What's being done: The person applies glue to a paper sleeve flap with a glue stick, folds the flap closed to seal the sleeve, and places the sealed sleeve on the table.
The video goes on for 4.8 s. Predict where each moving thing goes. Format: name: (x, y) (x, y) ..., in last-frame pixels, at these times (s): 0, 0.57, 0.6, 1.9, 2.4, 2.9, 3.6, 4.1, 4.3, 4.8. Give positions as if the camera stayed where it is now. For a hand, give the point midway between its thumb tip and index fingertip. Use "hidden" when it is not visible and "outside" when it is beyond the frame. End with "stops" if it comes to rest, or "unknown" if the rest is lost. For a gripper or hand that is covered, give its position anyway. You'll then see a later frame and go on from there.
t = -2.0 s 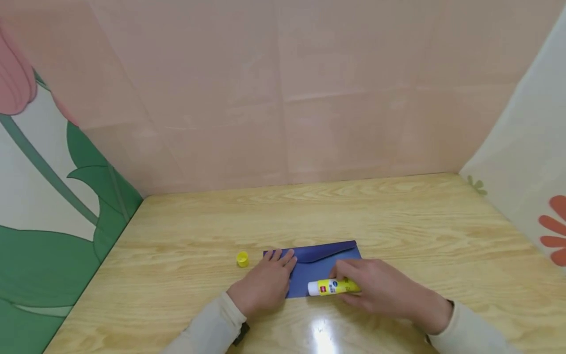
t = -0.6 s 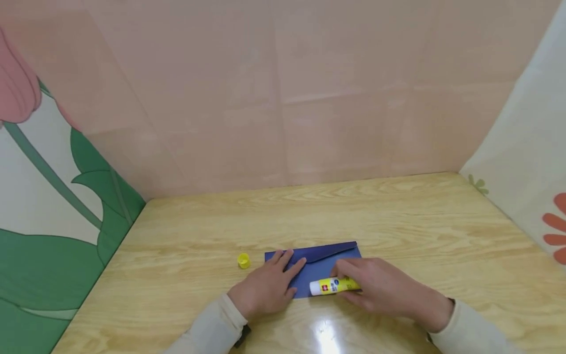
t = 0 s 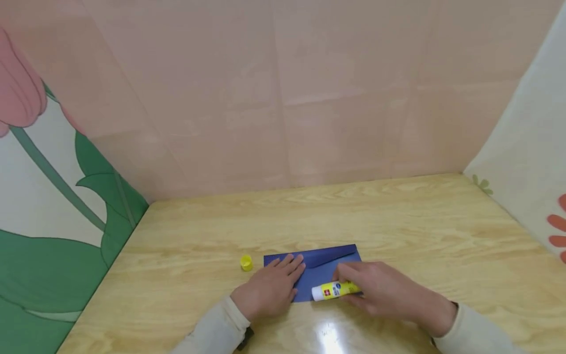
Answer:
blue paper envelope: (313, 275) (313, 275) (313, 276) (310, 277) (309, 277) (309, 276) (305, 278) (300, 280) stops

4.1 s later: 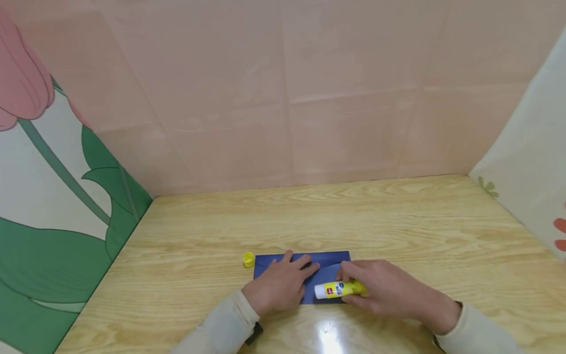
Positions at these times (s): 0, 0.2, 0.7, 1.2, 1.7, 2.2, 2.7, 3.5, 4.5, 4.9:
left hand: (324, 277) (324, 277) (323, 278) (315, 273) (322, 270) (326, 267) (339, 268) (347, 266) (331, 265) (330, 263)

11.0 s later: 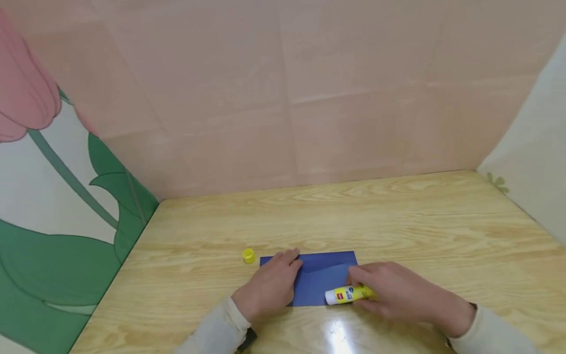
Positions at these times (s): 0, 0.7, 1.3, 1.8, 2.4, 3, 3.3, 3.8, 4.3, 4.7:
left hand: (310, 271) (323, 278) (329, 270) (331, 278) (339, 279) (337, 279) (335, 280) (336, 280) (332, 279) (324, 264)

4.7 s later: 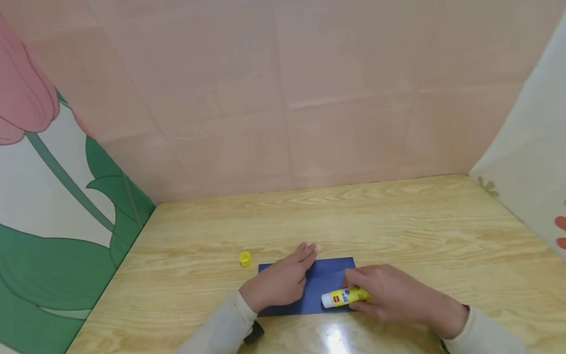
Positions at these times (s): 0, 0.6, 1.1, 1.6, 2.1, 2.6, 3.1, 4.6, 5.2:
left hand: (321, 266) (287, 283) (290, 285) (293, 285) (295, 283) (308, 286) (312, 289) (328, 285) (325, 282)

